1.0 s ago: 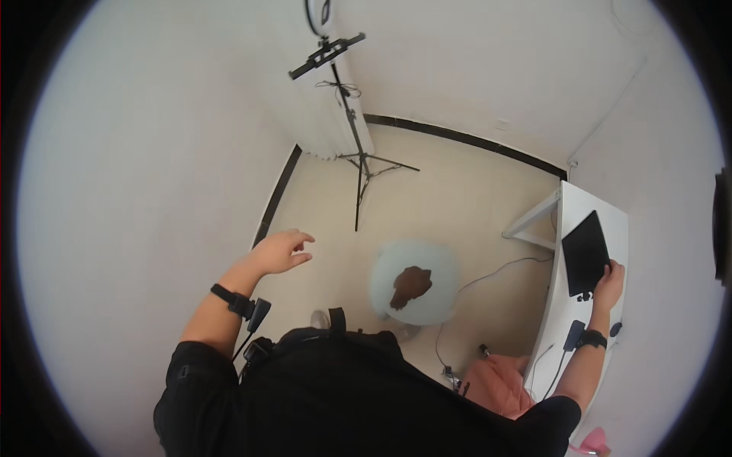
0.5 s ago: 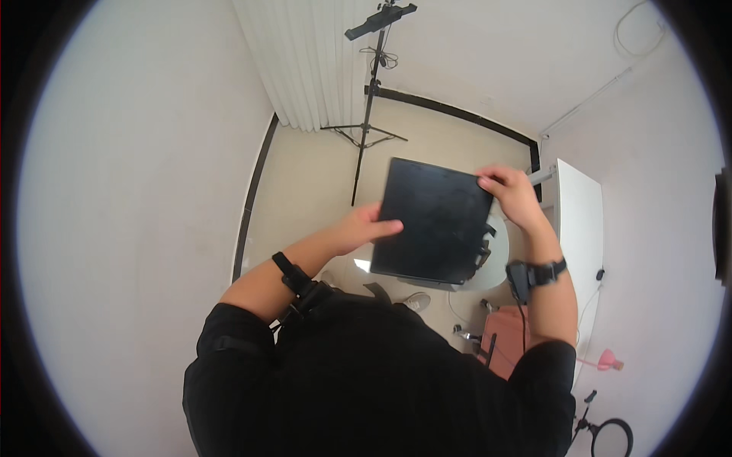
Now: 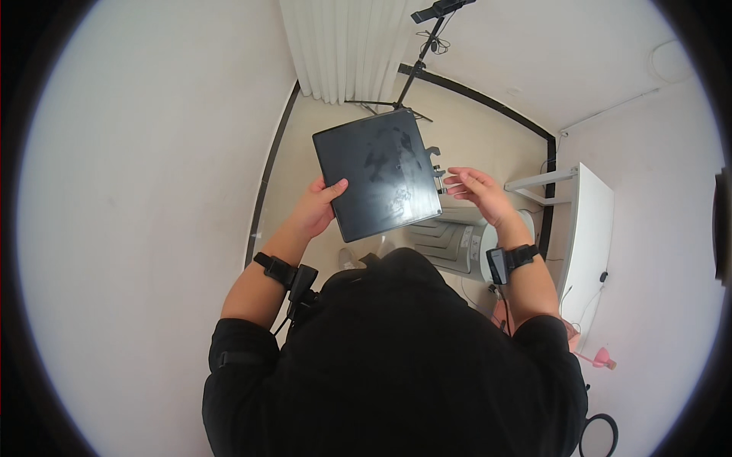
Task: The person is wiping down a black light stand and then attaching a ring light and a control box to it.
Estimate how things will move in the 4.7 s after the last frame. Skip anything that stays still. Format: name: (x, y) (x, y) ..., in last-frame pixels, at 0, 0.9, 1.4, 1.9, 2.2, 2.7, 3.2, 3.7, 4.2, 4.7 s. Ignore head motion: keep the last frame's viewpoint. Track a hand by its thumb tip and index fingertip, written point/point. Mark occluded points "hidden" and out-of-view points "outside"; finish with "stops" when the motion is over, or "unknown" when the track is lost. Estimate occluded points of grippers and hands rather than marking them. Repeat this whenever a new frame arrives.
black square tray with clamp: (377, 175) (399, 106) (407, 120) (403, 128) (395, 113) (385, 111) (389, 105) stops
left hand: (346, 177)/(352, 168) (384, 103)/(381, 105) (390, 126)/(381, 136) (378, 102)/(371, 102) (386, 90)/(378, 84) (369, 91)/(371, 86) (374, 82)/(375, 77) stops
right hand: (464, 169)/(450, 168) (436, 103)/(433, 105) (438, 114)/(436, 113) (433, 116)/(431, 114) (425, 106)/(423, 104) (414, 100)/(411, 96) (419, 88)/(415, 85) stops

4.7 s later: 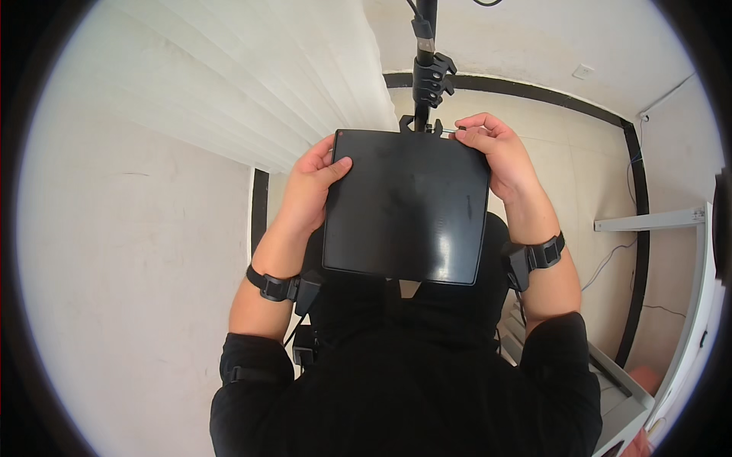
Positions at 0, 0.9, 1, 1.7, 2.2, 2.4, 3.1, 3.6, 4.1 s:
black square tray with clamp: (406, 203) (406, 200) (406, 200) (410, 199) (408, 196) (406, 197) (403, 194) (402, 227) (410, 168)
right hand: (463, 127)/(458, 124) (465, 117)/(461, 121) (465, 117)/(461, 121) (471, 115)/(468, 118) (469, 121)/(467, 117) (468, 118)/(467, 113) (470, 119)/(462, 121) (518, 120)/(504, 103) (526, 76)/(502, 48)

